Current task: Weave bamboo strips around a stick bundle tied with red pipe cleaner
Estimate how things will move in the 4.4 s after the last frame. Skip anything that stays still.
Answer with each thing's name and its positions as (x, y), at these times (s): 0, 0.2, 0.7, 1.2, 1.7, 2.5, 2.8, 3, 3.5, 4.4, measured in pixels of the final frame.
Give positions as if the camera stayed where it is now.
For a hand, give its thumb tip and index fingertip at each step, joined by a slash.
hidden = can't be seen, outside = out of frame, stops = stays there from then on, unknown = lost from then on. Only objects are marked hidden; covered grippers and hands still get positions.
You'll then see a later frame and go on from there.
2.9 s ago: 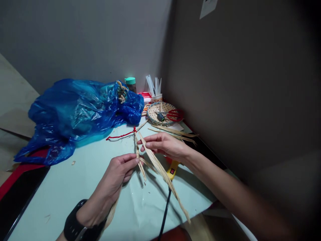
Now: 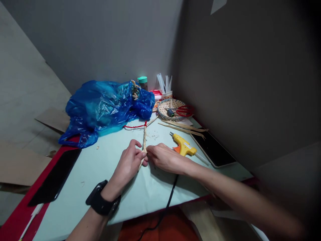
short pale bamboo strip: hidden hidden hidden (186, 193) (172, 182) hidden hidden hidden hidden hidden
wide pale bamboo strip: hidden hidden hidden hidden (177, 195) (159, 202) (152, 205) (147, 207) (122, 200) hidden
left hand: (148, 153)/(145, 149) (148, 154)/(146, 154) (144, 152)/(144, 161) (151, 165)/(152, 162) (153, 152)/(151, 151) (149, 156)/(150, 157) (150, 156)/(151, 157) (149, 156)/(149, 156) (148, 154)/(143, 149) (151, 167)/(153, 171)

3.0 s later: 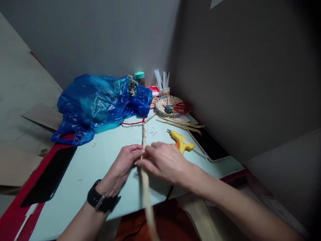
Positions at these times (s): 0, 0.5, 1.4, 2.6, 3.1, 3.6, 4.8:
wide pale bamboo strip: (147, 201) (122, 195) hidden (124, 195) (124, 190) (124, 190) (128, 189)
left hand: (148, 152)/(148, 152) (147, 150)/(142, 145) (150, 162)/(152, 166) (148, 152)/(146, 156) (147, 151)/(144, 158) (146, 150)/(143, 158) (151, 151)/(148, 157)
right hand: (141, 160)/(148, 154) (143, 150)/(146, 161) (145, 151)/(142, 156) (154, 158)/(152, 158) (152, 122)/(150, 125) (152, 126)/(149, 129) (157, 150)/(162, 156)

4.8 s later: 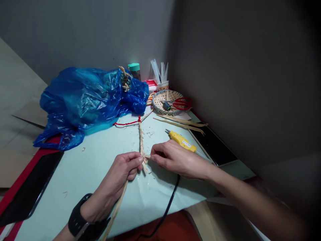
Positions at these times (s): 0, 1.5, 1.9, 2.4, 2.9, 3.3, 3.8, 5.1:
short pale bamboo strip: hidden hidden (171, 187) (173, 179) (171, 177) (169, 175) (171, 173) (156, 166)
long pale bamboo strip: (181, 125) (181, 125) (181, 125) (181, 125) (181, 125) (164, 119) (173, 107) (155, 184)
wide pale bamboo strip: (116, 209) (114, 211) (114, 211) (115, 209) (116, 207) (119, 204) (121, 200) (119, 209)
right hand: (153, 157)/(158, 163) (148, 155)/(142, 160) (149, 156)/(147, 160) (144, 156)/(149, 158) (151, 165)/(153, 166) (170, 120)/(171, 121) (175, 110)/(172, 113) (164, 187)/(171, 194)

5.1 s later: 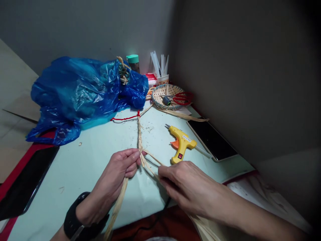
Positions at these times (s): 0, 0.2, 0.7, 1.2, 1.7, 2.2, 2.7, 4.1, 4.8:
braided bamboo bundle with red tie: (139, 133) (140, 133) (139, 133) (137, 133) (139, 137) (137, 137) (134, 136) (135, 138) (137, 137)
short pale bamboo strip: (156, 161) (156, 160) (155, 160) (155, 158) (143, 162) (138, 165) (128, 197) (146, 199) (134, 200)
long pale bamboo strip: (156, 178) (188, 211) (186, 217) (167, 205) outside (148, 164) hidden (186, 214) (184, 217)
wide pale bamboo strip: (118, 204) (118, 205) (118, 204) (119, 208) (119, 220) (115, 220) (114, 226) (130, 165) (174, 222)
left hand: (143, 152)/(146, 156) (142, 152)/(146, 155) (142, 152)/(141, 159) (142, 152)/(139, 158) (147, 157)/(147, 160) (142, 155)/(145, 160) (140, 155)/(143, 156) (135, 161)/(134, 166) (140, 167)/(143, 165)
right hand: (165, 181)/(171, 189) (165, 179)/(171, 187) (162, 180)/(169, 187) (161, 165)/(162, 161) (153, 185)/(145, 175) (144, 182)/(143, 177) (137, 159)/(144, 163) (141, 157)/(141, 161) (140, 158)/(141, 161)

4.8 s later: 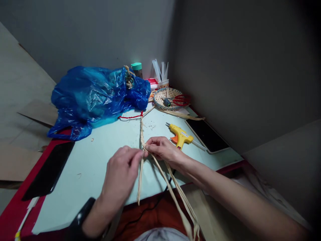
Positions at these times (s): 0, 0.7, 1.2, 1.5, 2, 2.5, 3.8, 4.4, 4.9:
long pale bamboo strip: (181, 191) (188, 181) (197, 187) hidden hidden hidden hidden hidden hidden
wide pale bamboo strip: (173, 195) (171, 181) hidden hidden hidden hidden (130, 174) (132, 174) (131, 177)
left hand: (145, 154)/(147, 154) (147, 145)/(147, 153) (147, 148)/(145, 157) (147, 148)/(148, 155) (148, 149)/(152, 145) (148, 149)/(152, 147) (147, 148)/(146, 141) (148, 144)/(149, 143) (148, 145)/(150, 141)
right hand: (145, 148)/(145, 150) (147, 147)/(145, 151) (151, 149)/(151, 155) (151, 150)/(151, 154) (152, 154)/(148, 153) (149, 149)/(150, 152) (154, 144)/(152, 146) (156, 146)/(155, 148) (153, 146)/(155, 149)

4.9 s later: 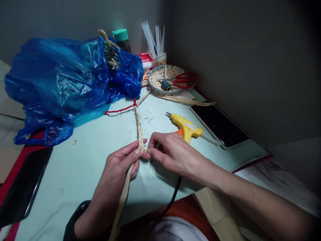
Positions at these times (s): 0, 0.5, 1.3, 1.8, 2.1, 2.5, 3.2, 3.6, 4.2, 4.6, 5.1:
braided bamboo bundle with red tie: (139, 127) (138, 126) (135, 125) (135, 127) (135, 126) (134, 128) (134, 130) (133, 130) (134, 130) (135, 127) (135, 126)
long pale bamboo strip: hidden (189, 193) (196, 209) (189, 206) (192, 197) (190, 203) (188, 201) (191, 202) (194, 198) (191, 195) (187, 189)
wide pale bamboo strip: (123, 197) (125, 202) (118, 211) (123, 214) (123, 218) (123, 223) hidden hidden (86, 209) (121, 122) (109, 193)
left hand: (143, 148)/(146, 141) (143, 150)/(142, 140) (142, 151)/(141, 149) (139, 147)/(138, 151) (139, 148)/(137, 151) (142, 151)/(138, 156) (133, 162)/(135, 167) (142, 169)/(146, 165) (98, 131)/(100, 136) (130, 127)/(127, 132) (137, 146)/(134, 150)
right hand: (150, 149)/(153, 152) (147, 149)/(146, 152) (140, 150)/(144, 155) (139, 153)/(142, 157) (141, 148)/(143, 153) (137, 150)/(141, 153) (138, 153)/(140, 153) (135, 152)/(138, 153) (138, 151)/(142, 152) (139, 150)/(142, 151) (140, 151)/(140, 153)

